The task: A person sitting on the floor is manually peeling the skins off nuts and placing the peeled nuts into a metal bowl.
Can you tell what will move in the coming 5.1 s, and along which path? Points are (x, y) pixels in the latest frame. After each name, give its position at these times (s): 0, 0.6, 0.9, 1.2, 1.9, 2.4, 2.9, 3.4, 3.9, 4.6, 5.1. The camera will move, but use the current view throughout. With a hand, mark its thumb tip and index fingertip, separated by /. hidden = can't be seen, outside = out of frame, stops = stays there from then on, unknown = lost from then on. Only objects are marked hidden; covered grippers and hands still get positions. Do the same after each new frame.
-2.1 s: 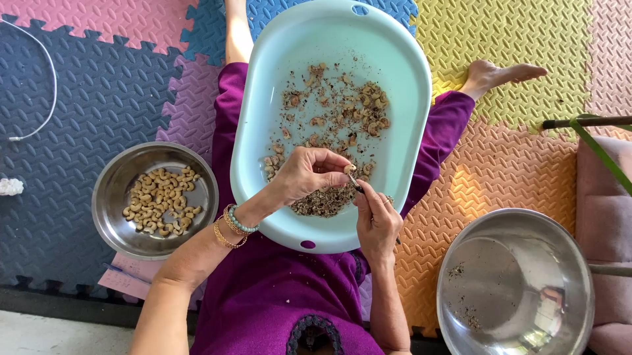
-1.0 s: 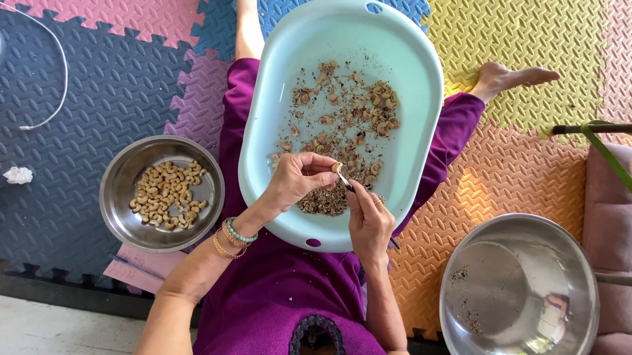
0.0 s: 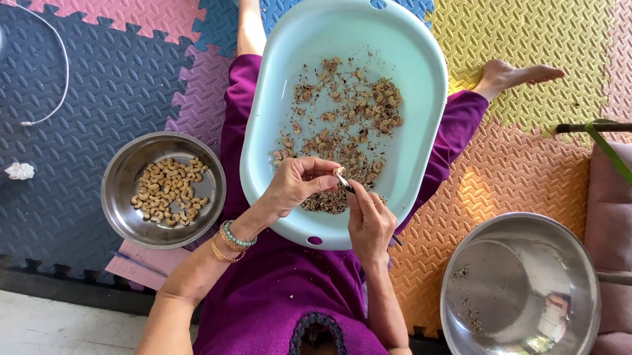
cashew nut: (339, 171) (336, 177) (334, 170) (336, 170) (335, 173) (331, 175) (332, 177) (336, 181) (339, 185) (333, 180) (334, 187)
small black-handled knife: (351, 189) (355, 176) (349, 191) (349, 191) (348, 190) (346, 187) (348, 189) (355, 184) (351, 188) (348, 197) (350, 203)
left hand: (337, 182)/(337, 168) (334, 182)/(337, 170) (330, 177)/(334, 164) (331, 177)/(335, 164) (331, 178)/(335, 166) (330, 180)/(332, 169) (332, 185)/(332, 170) (334, 189)/(335, 173) (333, 186)/(339, 175) (330, 189)/(334, 172) (331, 198)/(338, 178)
right hand: (353, 194)/(350, 182) (359, 183)/(359, 169) (350, 194)/(345, 184) (349, 195)/(345, 183) (348, 193)/(345, 183) (348, 189)/(348, 179) (348, 193)/(348, 183) (356, 188)/(353, 178) (350, 191)/(348, 180) (348, 200)/(343, 191) (349, 207)/(343, 198)

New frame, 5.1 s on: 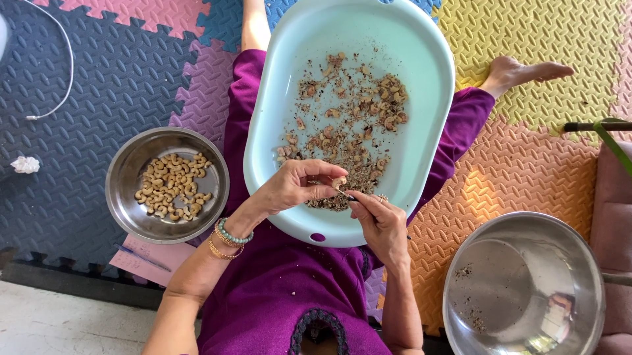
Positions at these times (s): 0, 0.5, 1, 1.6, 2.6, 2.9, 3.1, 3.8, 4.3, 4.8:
left hand: (335, 194)/(343, 173) (333, 201)/(342, 182) (333, 199)/(339, 178) (333, 196)/(339, 176) (330, 193)/(335, 175) (328, 193)/(332, 174) stops
right hand: (354, 203)/(347, 194) (353, 206)/(347, 199) (353, 199)/(349, 188) (359, 192)/(359, 182) (350, 199)/(346, 188) (349, 195)/(347, 186) stops

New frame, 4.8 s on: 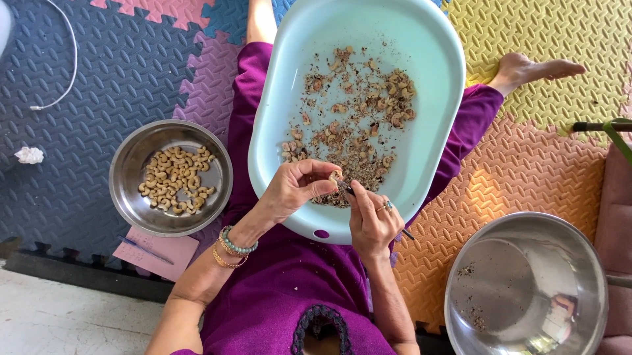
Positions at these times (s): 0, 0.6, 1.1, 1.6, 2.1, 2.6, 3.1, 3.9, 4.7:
cashew nut: (336, 177) (338, 179) (337, 181) (336, 181) (334, 182) (342, 196) (334, 182) (337, 184) (344, 196)
small black-handled knife: (352, 191) (355, 192) (352, 192) (356, 190) (351, 195) (355, 186) (360, 193) (354, 200) (365, 193)
left hand: (333, 187)/(336, 169) (336, 192)/(336, 174) (336, 192)/(335, 174) (336, 192)/(334, 172) (335, 195)/(331, 175) (341, 210)/(339, 191) (331, 190)/(334, 173) (334, 199)/(339, 180) (340, 205)/(342, 187)
right hand: (353, 192)/(355, 183) (356, 196)/(356, 185) (353, 194)/(353, 185) (356, 194)/(356, 184) (352, 198)/(350, 187) (357, 190)/(355, 180) (358, 197)/(352, 187) (354, 204)/(347, 196) (351, 199)/(350, 190)

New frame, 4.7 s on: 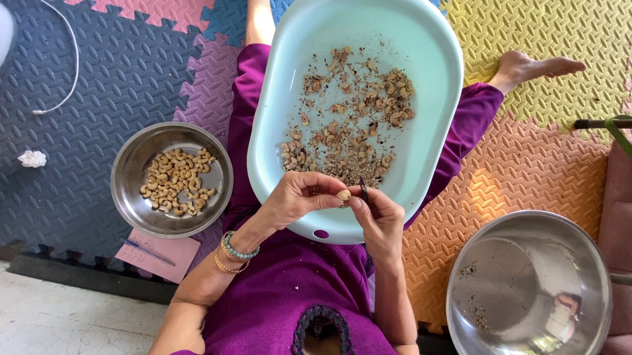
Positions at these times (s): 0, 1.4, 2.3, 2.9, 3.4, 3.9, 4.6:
cashew nut: (344, 195) (340, 180) (343, 190) (345, 189) (341, 182) (345, 189) (344, 184)
left hand: (339, 205)/(342, 187) (334, 189)/(334, 175) (336, 197)/(336, 184) (344, 203)/(345, 179) (340, 196)/(337, 176) (339, 200)/(341, 192) (336, 195)/(338, 189)

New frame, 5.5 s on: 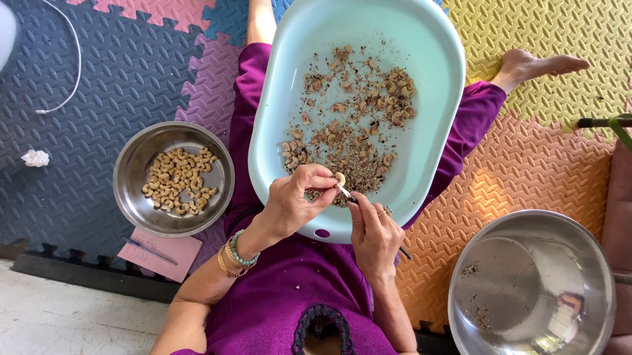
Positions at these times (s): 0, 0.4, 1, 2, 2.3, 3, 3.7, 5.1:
cashew nut: (340, 178) (339, 180) (342, 185) (341, 182) (341, 181) (347, 195) (343, 182) (341, 185)
small black-handled knife: (353, 200) (359, 197) (355, 194) (357, 196) (356, 197) (369, 197) (355, 201) (355, 199)
left hand: (338, 188)/(332, 173) (337, 189)/(335, 177) (338, 189)/(341, 176) (341, 194)/(338, 180) (341, 194)/(338, 180) (342, 196)/(343, 186) (337, 186)/(341, 175) (338, 191)/(338, 178)

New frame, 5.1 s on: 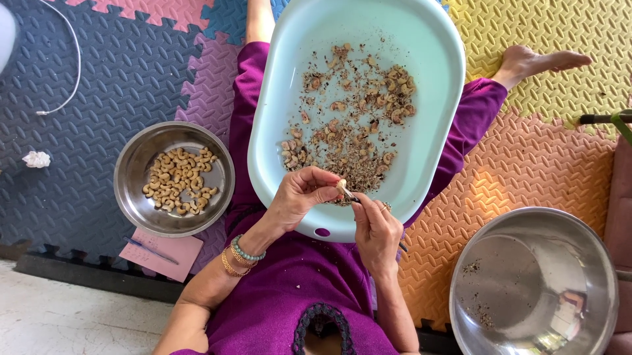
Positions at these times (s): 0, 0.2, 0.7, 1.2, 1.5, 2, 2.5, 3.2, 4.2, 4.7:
cashew nut: (341, 184) (346, 192) (344, 187) (348, 197) (348, 188) (343, 190) (337, 182) (336, 180) (340, 187) (342, 189)
left hand: (338, 191)/(338, 178) (342, 198)/(344, 183) (340, 194)/(340, 179) (344, 203)/(342, 186) (343, 189)/(347, 179) (339, 192)/(345, 180) (333, 184)/(334, 172) (334, 189)/(329, 174) (339, 194)/(337, 183) (340, 195)/(339, 187)

